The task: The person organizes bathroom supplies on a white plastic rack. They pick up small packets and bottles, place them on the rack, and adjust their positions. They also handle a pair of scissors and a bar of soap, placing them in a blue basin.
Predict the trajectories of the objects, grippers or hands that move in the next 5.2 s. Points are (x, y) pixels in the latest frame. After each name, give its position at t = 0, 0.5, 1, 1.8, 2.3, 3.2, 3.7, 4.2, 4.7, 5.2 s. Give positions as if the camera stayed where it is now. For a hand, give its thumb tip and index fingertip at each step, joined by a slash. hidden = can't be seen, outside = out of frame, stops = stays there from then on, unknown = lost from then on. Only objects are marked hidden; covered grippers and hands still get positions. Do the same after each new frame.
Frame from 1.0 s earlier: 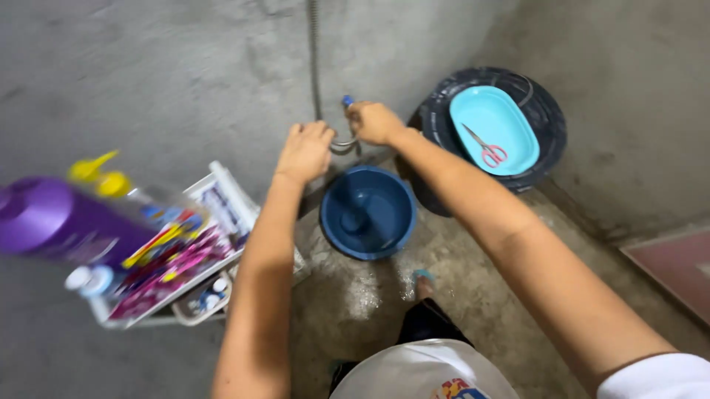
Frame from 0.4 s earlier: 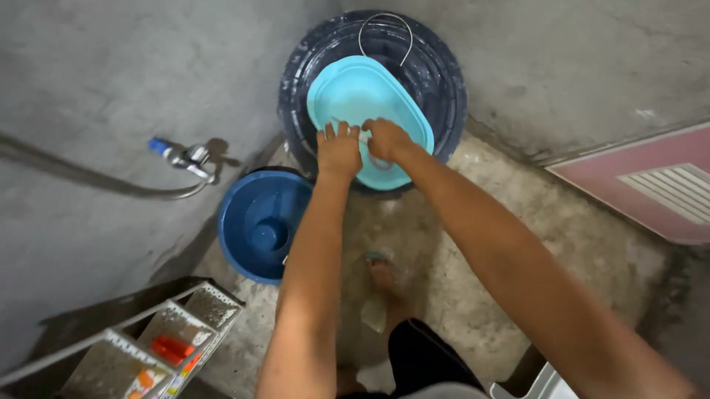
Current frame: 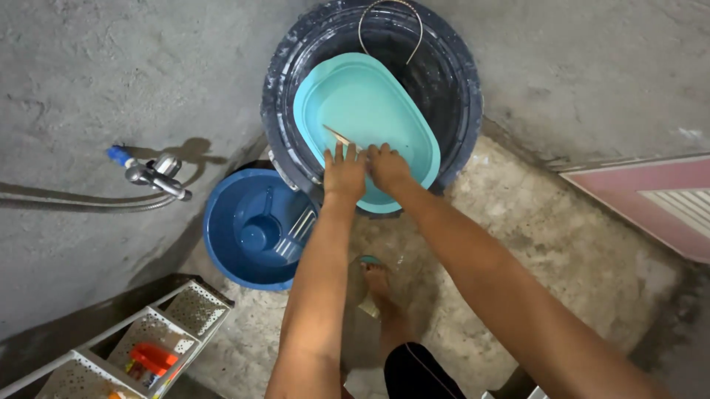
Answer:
pink-handled scissors: (362, 153) (373, 158) (181, 332) outside outside outside outside outside outside outside
left hand: (358, 170)/(364, 152) (350, 179)/(359, 165) (187, 302)/(192, 290) outside outside outside outside outside outside outside
right hand: (374, 169)/(374, 153) (369, 177)/(381, 159) (246, 268)/(220, 263) outside outside outside outside outside outside outside

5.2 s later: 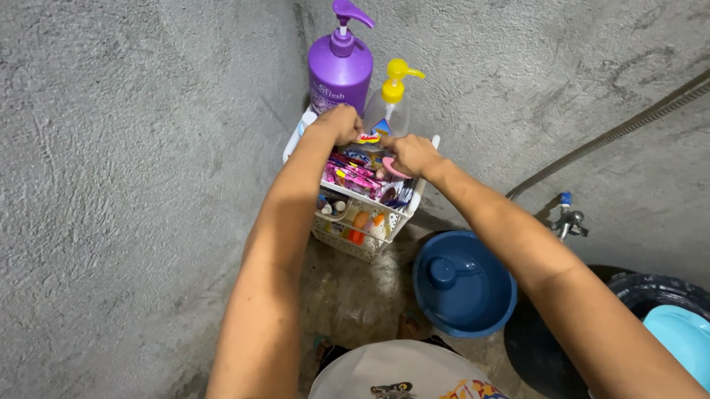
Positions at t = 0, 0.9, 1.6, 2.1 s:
pink-handled scissors: (383, 155) (398, 152) (315, 161) (233, 248)
small colorful sachet: (367, 139) (337, 123) (272, 160) (213, 270)
left hand: (359, 136)/(361, 138) (329, 131)/(330, 124) (266, 162)/(264, 158) (210, 286)/(205, 276)
right hand: (388, 166)/(377, 148) (397, 162)/(400, 148) (327, 172)/(322, 157) (247, 253)/(238, 239)

